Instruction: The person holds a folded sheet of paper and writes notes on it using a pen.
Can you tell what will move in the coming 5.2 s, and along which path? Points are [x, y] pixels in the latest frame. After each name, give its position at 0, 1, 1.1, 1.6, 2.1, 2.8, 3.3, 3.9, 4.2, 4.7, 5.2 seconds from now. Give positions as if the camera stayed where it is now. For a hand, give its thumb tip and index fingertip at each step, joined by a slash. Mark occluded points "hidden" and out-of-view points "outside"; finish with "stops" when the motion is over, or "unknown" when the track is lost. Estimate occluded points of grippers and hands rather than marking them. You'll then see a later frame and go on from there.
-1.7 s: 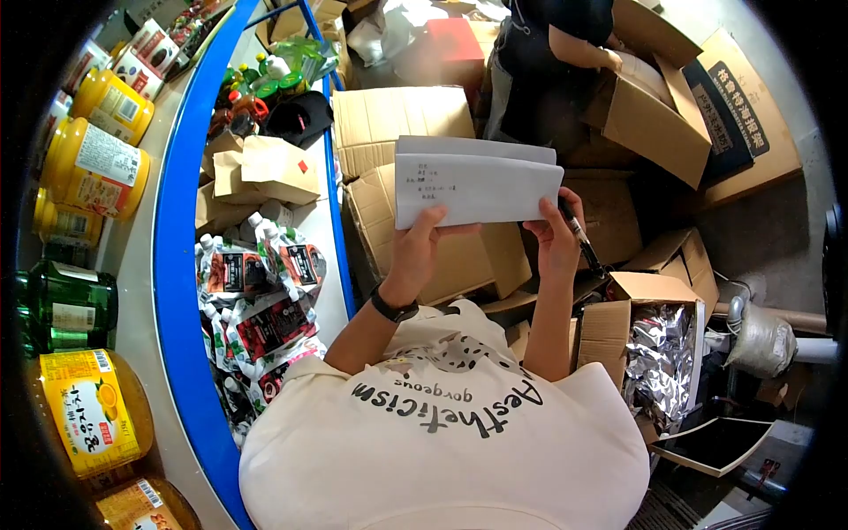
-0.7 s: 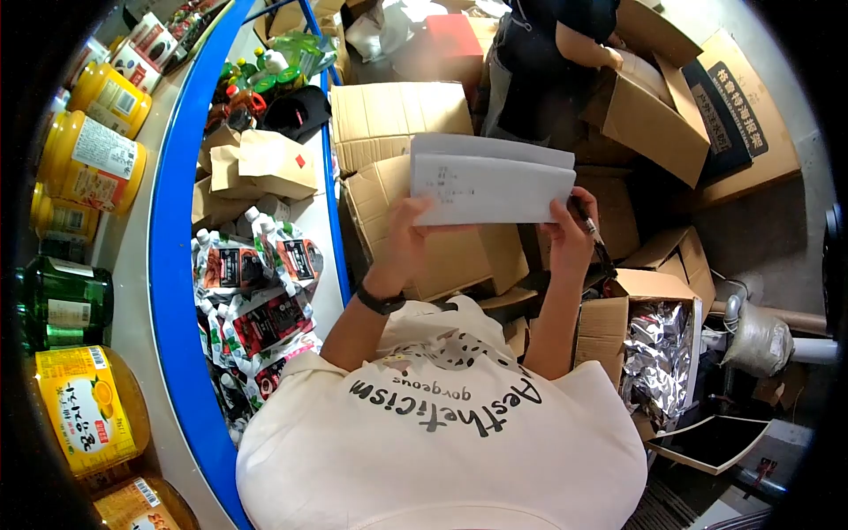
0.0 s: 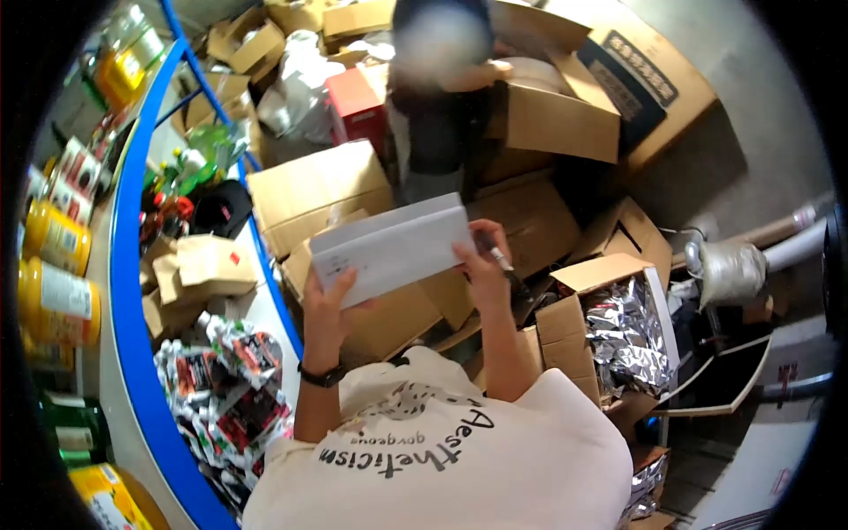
folded white sheet of paper: [395, 249] [390, 245] [391, 244] [395, 242] [367, 234] [373, 235] [413, 252] [412, 246] [418, 246] [418, 257] [415, 261]
black and clear pen: [502, 261] [506, 254] [508, 254] [514, 254] [488, 304] [523, 255] [453, 302] [453, 293] [457, 306] [455, 331] [452, 330]
left hand: [352, 272]/[345, 250] [362, 278]/[365, 260] [362, 278]/[364, 259] [359, 281]/[368, 262] [335, 273]/[336, 255] [341, 267]/[345, 252] [393, 303]/[402, 294] [379, 298]/[368, 273] [378, 298]/[379, 284] [386, 313]/[402, 309] [389, 317]/[402, 318]
right hand: [457, 244]/[472, 227] [460, 229]/[479, 215] [461, 230]/[481, 216] [477, 219]/[489, 208] [467, 270]/[435, 278] [515, 240]/[501, 249] [397, 286]/[410, 285] [392, 273]/[409, 274] [394, 286]/[413, 279] [399, 303]/[419, 311] [395, 301]/[420, 311]

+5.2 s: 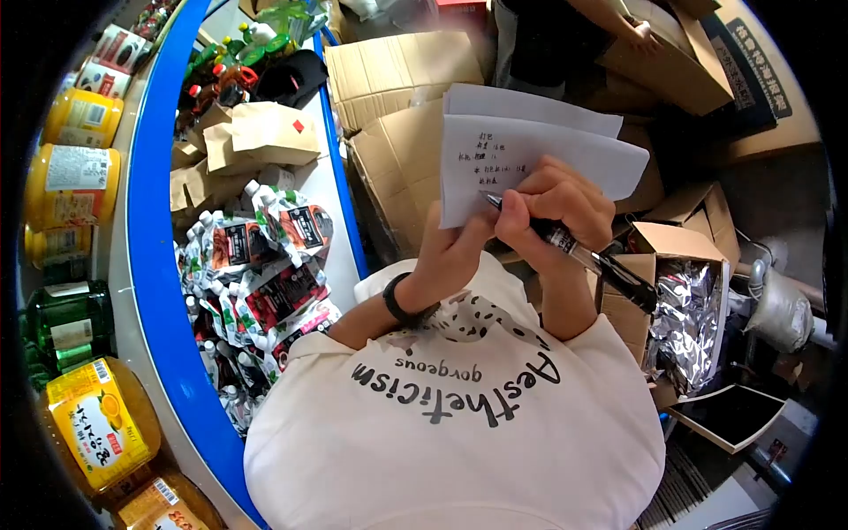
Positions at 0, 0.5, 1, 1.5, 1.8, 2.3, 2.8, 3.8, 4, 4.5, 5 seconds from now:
folded white sheet of paper: [535, 150] [531, 146] [524, 140] stops
black and clear pen: [572, 249] [568, 242] [565, 232] [566, 232] [570, 230] [567, 226] stops
left hand: [485, 210]/[501, 215] [479, 207]/[501, 207] [475, 202]/[497, 200] [475, 197]/[494, 202] [474, 198]/[490, 201] [474, 190]/[492, 191] [471, 194]/[487, 179] [475, 190]/[493, 191] [473, 196]/[488, 201] stops
right hand: [509, 190]/[537, 212] [503, 189]/[532, 210] [498, 179]/[526, 200] [500, 179]/[528, 199] [501, 177]/[531, 199] [502, 172]/[529, 193] [501, 171]/[529, 190] [502, 170]/[532, 192] [501, 171]/[530, 192] stops

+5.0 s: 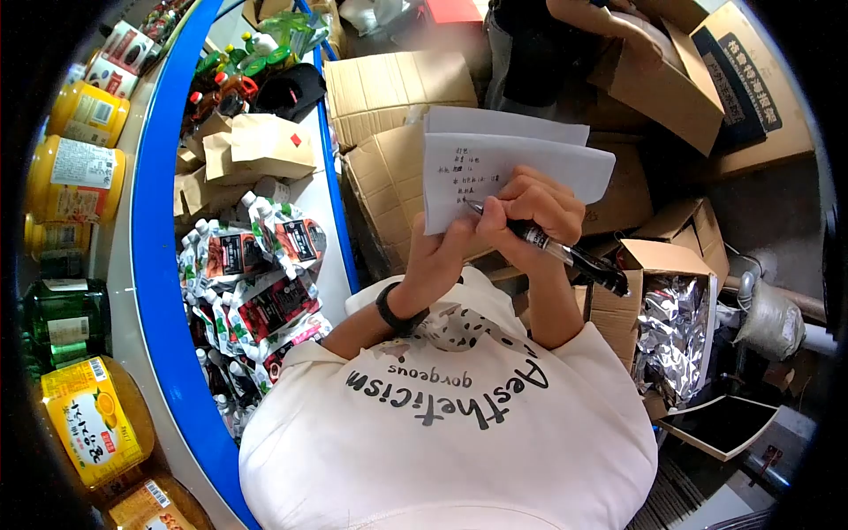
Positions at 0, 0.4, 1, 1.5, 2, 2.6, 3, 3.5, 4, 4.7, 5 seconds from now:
left hand: [464, 212]/[480, 216] [467, 214]/[481, 216] [461, 218]/[480, 217] [462, 213]/[471, 207] [466, 223]/[474, 198] [468, 219]/[477, 214] [467, 216]/[476, 210] [464, 211]/[473, 205] stops

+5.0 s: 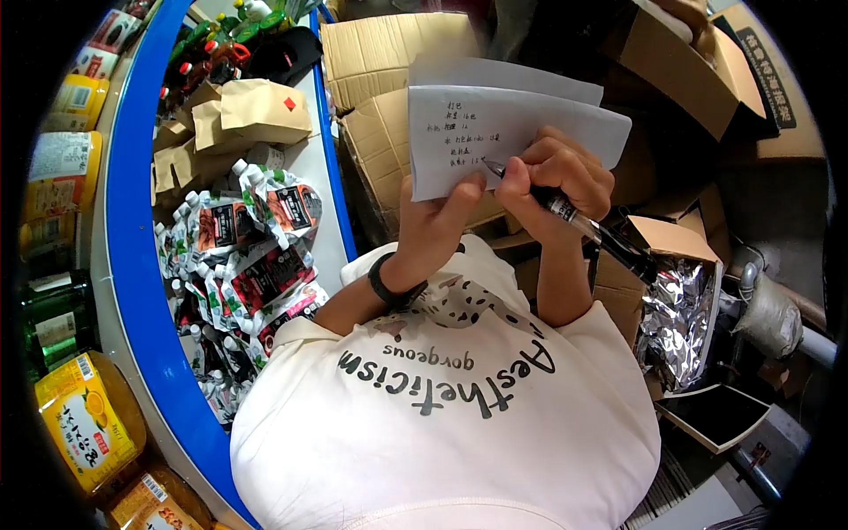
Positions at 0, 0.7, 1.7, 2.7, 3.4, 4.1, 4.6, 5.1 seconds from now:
folded white sheet of paper: [510, 123] [508, 124] [505, 123] [503, 121] [506, 121] [506, 120] [526, 160] [524, 168]
black and clear pen: [574, 216] [574, 216] [573, 213] [573, 214] [564, 222] [605, 193] [565, 166] [572, 201]
left hand: [471, 174]/[481, 168] [472, 174]/[480, 164] [470, 171]/[478, 163] [470, 176]/[475, 167] [465, 176]/[477, 177] [464, 160]/[473, 142] [496, 180]/[506, 163] [472, 159]/[486, 161]
right hand: [512, 157]/[540, 183] [508, 154]/[538, 182] [509, 154]/[540, 181] [507, 155]/[539, 182] [491, 160]/[524, 183] [576, 144]/[583, 144] [533, 110]/[538, 103] [535, 136]/[539, 124]

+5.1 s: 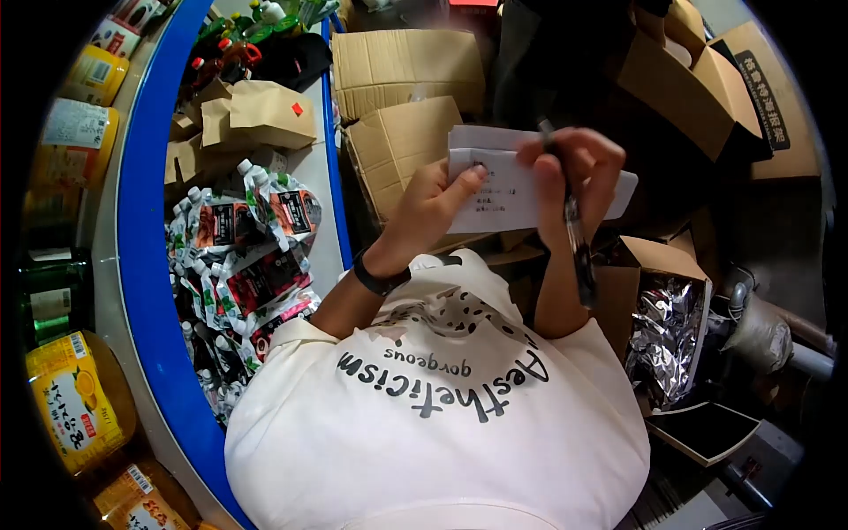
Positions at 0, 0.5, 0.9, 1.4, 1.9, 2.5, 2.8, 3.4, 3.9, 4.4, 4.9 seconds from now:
folded white sheet of paper: [526, 183] [522, 160] [523, 166] [521, 168] [518, 168] [518, 168] [516, 166] stops
black and clear pen: [571, 212] [552, 225] [562, 231] [560, 230] [558, 229] [560, 226] [561, 224] [557, 219] [561, 216] stops
right hand: [540, 152]/[544, 141] [501, 165]/[523, 174] [505, 164]/[528, 189] [508, 162]/[527, 186] [506, 164]/[528, 188] [509, 161]/[530, 188] [510, 160]/[531, 186] [504, 158]/[525, 182] stops

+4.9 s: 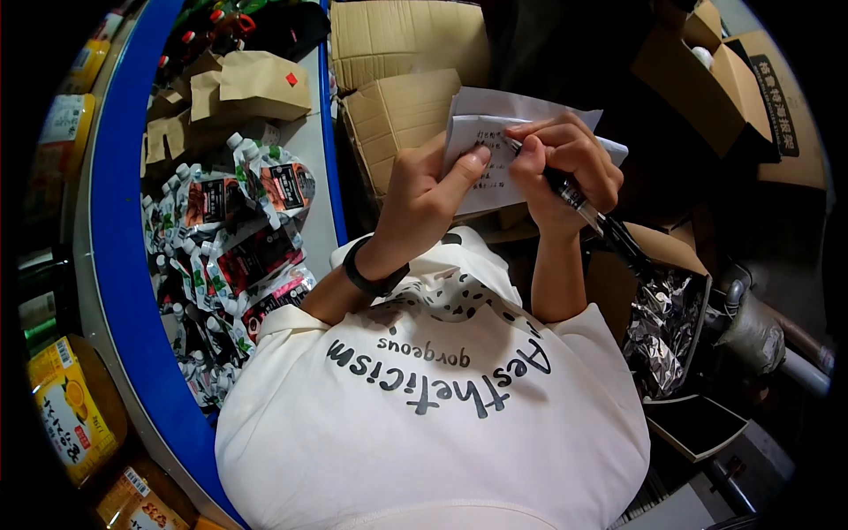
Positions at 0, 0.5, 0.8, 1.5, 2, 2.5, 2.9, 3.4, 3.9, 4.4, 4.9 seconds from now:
folded white sheet of paper: [527, 143] [526, 142] [527, 142] [528, 142] [522, 143] [518, 111] [531, 114] [530, 120] [531, 122] stops
black and clear pen: [584, 208] [583, 207] [583, 208] [587, 206] [564, 148] [608, 148] [580, 204] [574, 214] stops
left hand: [479, 152]/[486, 152] [480, 153]/[485, 151] [481, 151]/[485, 152] [480, 149]/[485, 151] [475, 135]/[486, 132] [496, 138]/[503, 120] [492, 155]/[504, 145] [490, 164]/[503, 149] stops
right hand: [524, 136]/[545, 162] [519, 134]/[540, 162] [520, 135]/[542, 163] [526, 134]/[547, 165] [546, 88]/[553, 78] [570, 76]/[593, 80] [527, 142]/[550, 165] [517, 146]/[542, 172] [521, 150]/[544, 171] [524, 149]/[548, 176] [524, 150]/[548, 177]

